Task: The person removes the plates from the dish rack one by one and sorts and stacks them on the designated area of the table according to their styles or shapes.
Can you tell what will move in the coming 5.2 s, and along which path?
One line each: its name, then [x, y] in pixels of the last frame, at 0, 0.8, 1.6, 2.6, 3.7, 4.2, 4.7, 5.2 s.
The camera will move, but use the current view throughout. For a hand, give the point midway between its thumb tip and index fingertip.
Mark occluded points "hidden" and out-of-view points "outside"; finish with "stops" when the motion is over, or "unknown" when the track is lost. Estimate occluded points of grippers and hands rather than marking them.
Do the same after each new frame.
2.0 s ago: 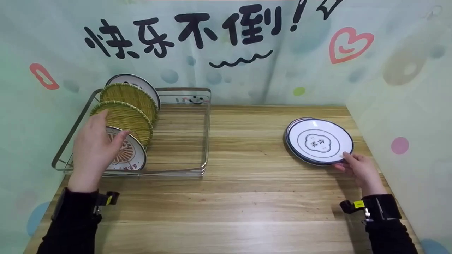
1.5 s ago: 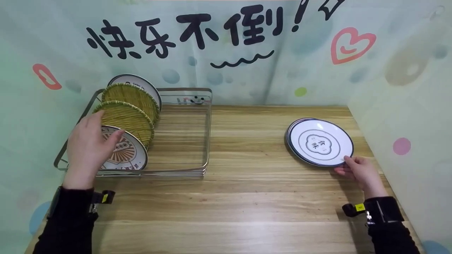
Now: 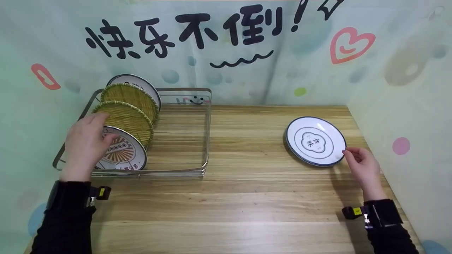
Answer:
white plate with orange sunburst: [114, 149] [114, 148] [115, 148] [116, 150] [128, 138] [134, 136] [143, 133] [153, 132]
left hand: [111, 120] [114, 124] [112, 130] [109, 133] [110, 121] [114, 118] [121, 116] [129, 115]
right hand: [345, 145] [336, 143] [325, 144] [315, 143] [306, 142] [301, 141] [296, 141] unknown

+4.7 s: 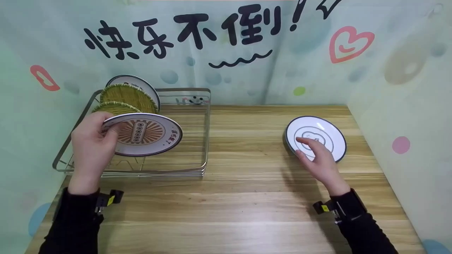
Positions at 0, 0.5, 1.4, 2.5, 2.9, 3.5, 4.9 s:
white plate with orange sunburst: [141, 134] [151, 133] [174, 137] [200, 141] [212, 144] [225, 147] [250, 141]
left hand: [119, 117] [128, 116] [153, 119] [181, 121] [193, 125] [206, 129] [198, 130]

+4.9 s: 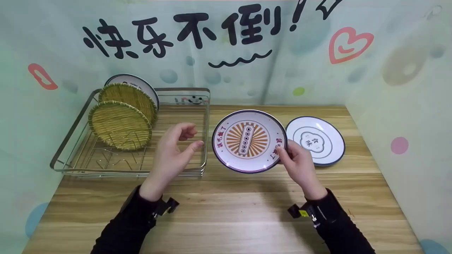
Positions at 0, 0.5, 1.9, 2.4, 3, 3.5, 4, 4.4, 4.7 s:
white plate with orange sunburst: [249, 141] [260, 140] [292, 138] [302, 138] [311, 138] [317, 140] [321, 140] [322, 143] [321, 144]
left hand: [198, 129] [189, 131] [164, 132] [151, 128] [140, 122] [131, 117] [128, 114] [126, 112] [125, 108]
right hand: [275, 143] [284, 142] [313, 142] [323, 143] [330, 143] [337, 145] stops

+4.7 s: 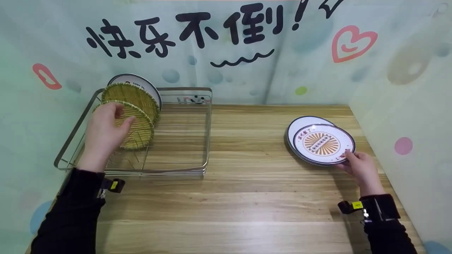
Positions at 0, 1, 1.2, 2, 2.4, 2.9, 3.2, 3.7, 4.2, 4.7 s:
right hand: [341, 148] [345, 149] [346, 150] [347, 148] [344, 147] [334, 145] [324, 143] [309, 143] [303, 143] [300, 145]

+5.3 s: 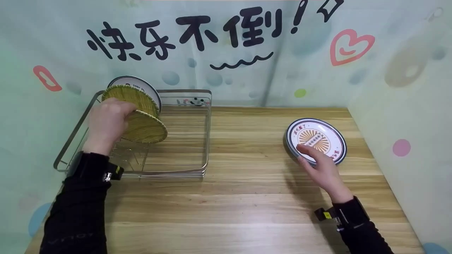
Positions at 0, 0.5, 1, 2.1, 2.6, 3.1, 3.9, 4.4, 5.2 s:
round woven bamboo plate: [137, 126] [151, 120] [164, 115] [169, 113] [182, 120] [196, 126] [215, 137] [224, 138] [231, 138]
left hand: [127, 106] [140, 99] [145, 92] [139, 90] [151, 97] [165, 103] [187, 112] [196, 115] [204, 115]
right hand: [297, 148] [294, 148] [288, 148] [280, 145] [271, 145] [261, 146] [247, 145] [249, 145] [259, 144]

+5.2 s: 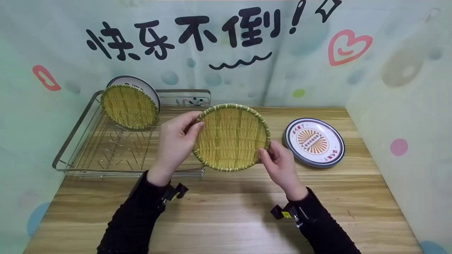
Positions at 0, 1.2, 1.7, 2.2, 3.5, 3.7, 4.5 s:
round woven bamboo plate: [230, 138] [239, 134] [243, 133] [246, 133] [248, 142] [247, 142] [248, 145]
left hand: [203, 115] [201, 119] [199, 122] [197, 126] [192, 133] stops
right hand: [257, 143] [264, 139] [266, 138] [268, 138] [267, 142] stops

